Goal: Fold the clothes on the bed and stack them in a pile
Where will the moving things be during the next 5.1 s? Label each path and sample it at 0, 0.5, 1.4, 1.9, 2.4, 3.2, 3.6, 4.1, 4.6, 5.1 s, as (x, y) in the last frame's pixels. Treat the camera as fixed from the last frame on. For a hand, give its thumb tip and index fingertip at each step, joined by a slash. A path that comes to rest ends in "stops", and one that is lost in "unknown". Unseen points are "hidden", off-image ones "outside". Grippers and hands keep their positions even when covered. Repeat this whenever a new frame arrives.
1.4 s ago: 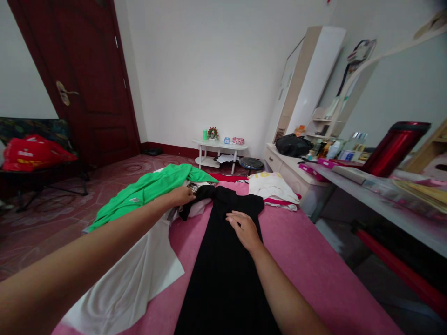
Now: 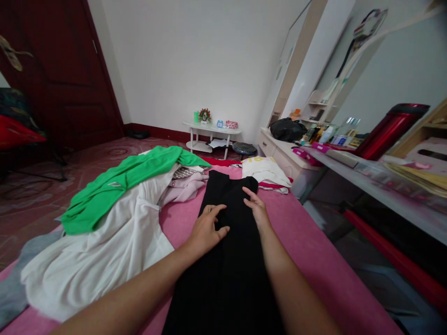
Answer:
black shirt with white trim: (227, 251) (227, 247) (225, 247) (223, 244) (217, 224) (232, 194) (225, 209) stops
left hand: (226, 228)/(227, 207) (227, 223)/(226, 213) (199, 246)/(218, 238) unknown
right hand: (244, 199)/(244, 187) (246, 202)/(247, 193) outside/(276, 276) outside/(235, 330) (251, 207)/(253, 197) (268, 182)/(274, 178) (261, 221)/(256, 223) (250, 222)/(241, 207) (253, 224)/(246, 224) (251, 225)/(249, 230)

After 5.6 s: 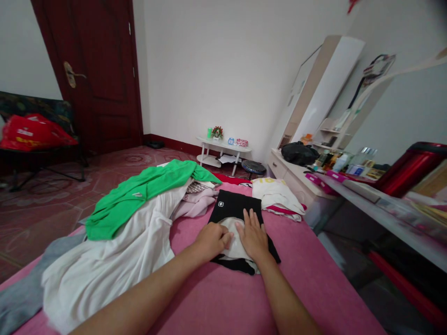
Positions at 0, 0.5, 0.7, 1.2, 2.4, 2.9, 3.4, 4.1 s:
black shirt with white trim: (237, 229) (238, 231) (237, 230) (237, 228) (284, 158) (268, 190) stops
left hand: (231, 233)/(227, 245) (241, 210)/(239, 200) (234, 215)/(231, 203) (222, 220)/(210, 218) (235, 227)/(237, 232) (235, 230)/(239, 232) (241, 249)/(243, 239) (245, 285)/(241, 258)
right hand: (239, 219)/(246, 207) (251, 221)/(250, 215) (256, 222)/(261, 217) (254, 228)/(264, 225) (289, 167)/(297, 158) (282, 208)/(295, 203) (274, 233)/(282, 228) (275, 253)/(272, 246)

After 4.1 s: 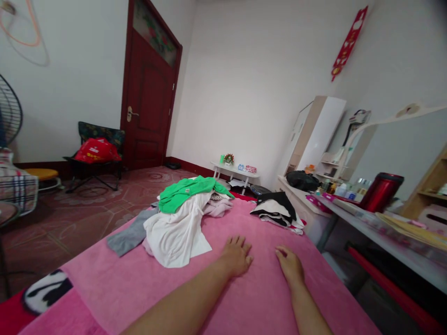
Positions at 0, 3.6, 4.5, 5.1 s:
green T-shirt: (189, 191) (248, 253) (245, 248) (215, 219)
left hand: (255, 256)/(252, 244) (252, 254)/(252, 246) (237, 202)/(237, 205) (202, 176)/(203, 176)
right hand: (279, 249)/(276, 246) (253, 230)/(252, 232) (248, 225)/(249, 215) (218, 258)/(216, 253)

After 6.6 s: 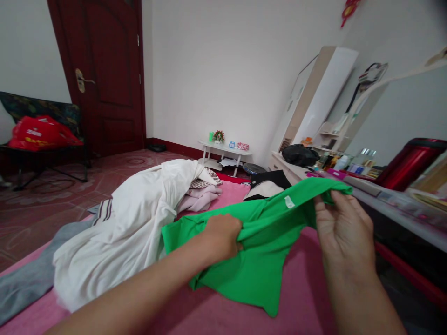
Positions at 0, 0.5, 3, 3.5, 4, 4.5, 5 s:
green T-shirt: (251, 242) (217, 231) (251, 212) (223, 288) (236, 273) (228, 276) (207, 280)
left hand: (239, 249)/(238, 234) (170, 158)/(169, 154) (213, 179)/(215, 176) (106, 108)/(112, 104) (225, 222)/(230, 214) (215, 210)/(218, 199) (221, 221)/(219, 204)
right hand: (329, 190)/(340, 190) (257, 210)/(257, 202) (302, 200)/(303, 197) unknown

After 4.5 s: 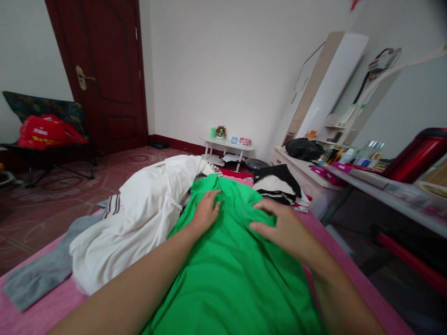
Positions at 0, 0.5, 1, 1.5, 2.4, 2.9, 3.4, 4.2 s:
green T-shirt: (234, 265) (213, 269) (249, 255) (238, 261) stops
left hand: (220, 203)/(222, 193) (226, 214)/(223, 198) (221, 212)/(223, 199) (222, 217)/(226, 211) stops
right hand: (259, 227)/(256, 216) (241, 304)/(230, 270) (328, 201)/(340, 197) (248, 226)/(252, 214) stops

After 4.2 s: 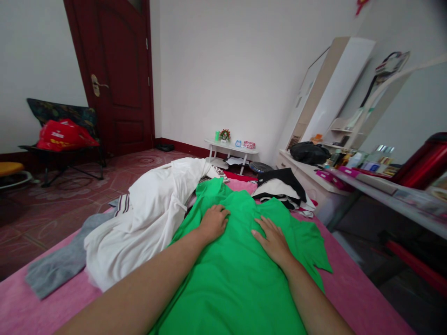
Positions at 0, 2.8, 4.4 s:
green T-shirt: (241, 265) (246, 281) (236, 282)
left hand: (227, 220)/(231, 214) (205, 207)/(211, 196) (214, 202)/(218, 200)
right hand: (254, 231)/(255, 220) (326, 250)/(331, 253) (293, 240)/(292, 238)

